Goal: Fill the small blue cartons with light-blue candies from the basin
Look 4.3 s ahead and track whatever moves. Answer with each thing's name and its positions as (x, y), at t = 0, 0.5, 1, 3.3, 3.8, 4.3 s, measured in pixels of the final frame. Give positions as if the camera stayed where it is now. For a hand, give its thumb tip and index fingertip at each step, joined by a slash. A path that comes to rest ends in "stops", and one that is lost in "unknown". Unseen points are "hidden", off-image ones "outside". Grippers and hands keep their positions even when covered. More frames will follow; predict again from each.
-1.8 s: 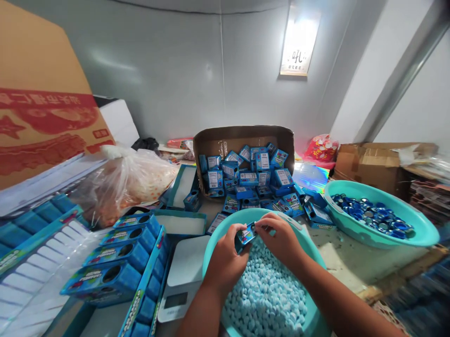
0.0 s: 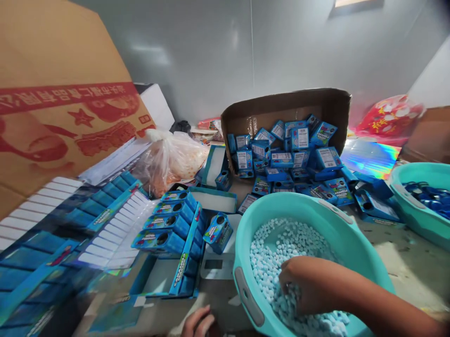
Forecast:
small blue carton: hidden hidden hidden hidden (312, 188) (348, 193)
right hand: (305, 310)/(284, 297) (291, 276)/(287, 276) (289, 270)/(278, 261) (322, 209)/(308, 192) (315, 211)/(306, 202) (370, 202)/(352, 191)

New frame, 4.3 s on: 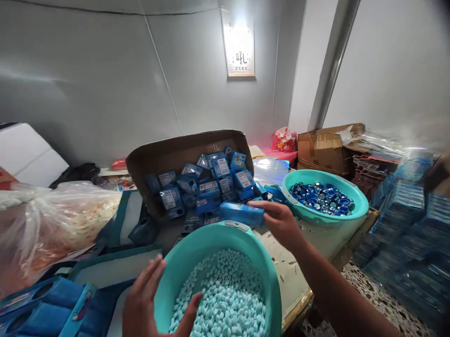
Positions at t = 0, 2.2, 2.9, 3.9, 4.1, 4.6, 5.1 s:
small blue carton: (242, 214) (189, 282) (194, 302) (191, 308) (190, 309) (189, 310) (187, 307)
handful of light-blue candies: hidden (217, 280) hidden (180, 285) (176, 288) (170, 292) (160, 301)
right hand: (254, 217)/(245, 210) (214, 253)/(209, 268) unknown

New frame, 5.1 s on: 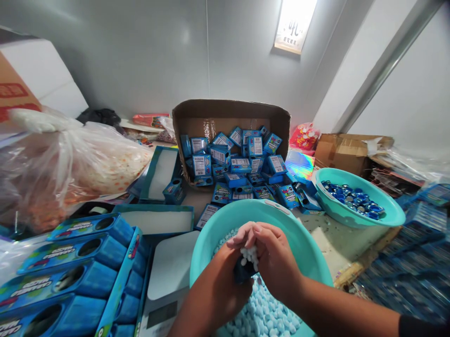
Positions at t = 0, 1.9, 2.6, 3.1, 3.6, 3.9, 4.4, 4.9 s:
small blue carton: (245, 267) (229, 239) (244, 257) (242, 265) (240, 263) (236, 255) (236, 246) (237, 254)
handful of light-blue candies: hidden hidden (266, 238) (250, 242) (254, 250) hidden hidden hidden
left hand: (245, 278)/(260, 269) (232, 248)/(233, 229) (245, 273)/(252, 254) (247, 272)/(253, 244) (249, 269)/(253, 245) (245, 255)/(244, 241) (244, 252)/(241, 234) (242, 251)/(240, 238)

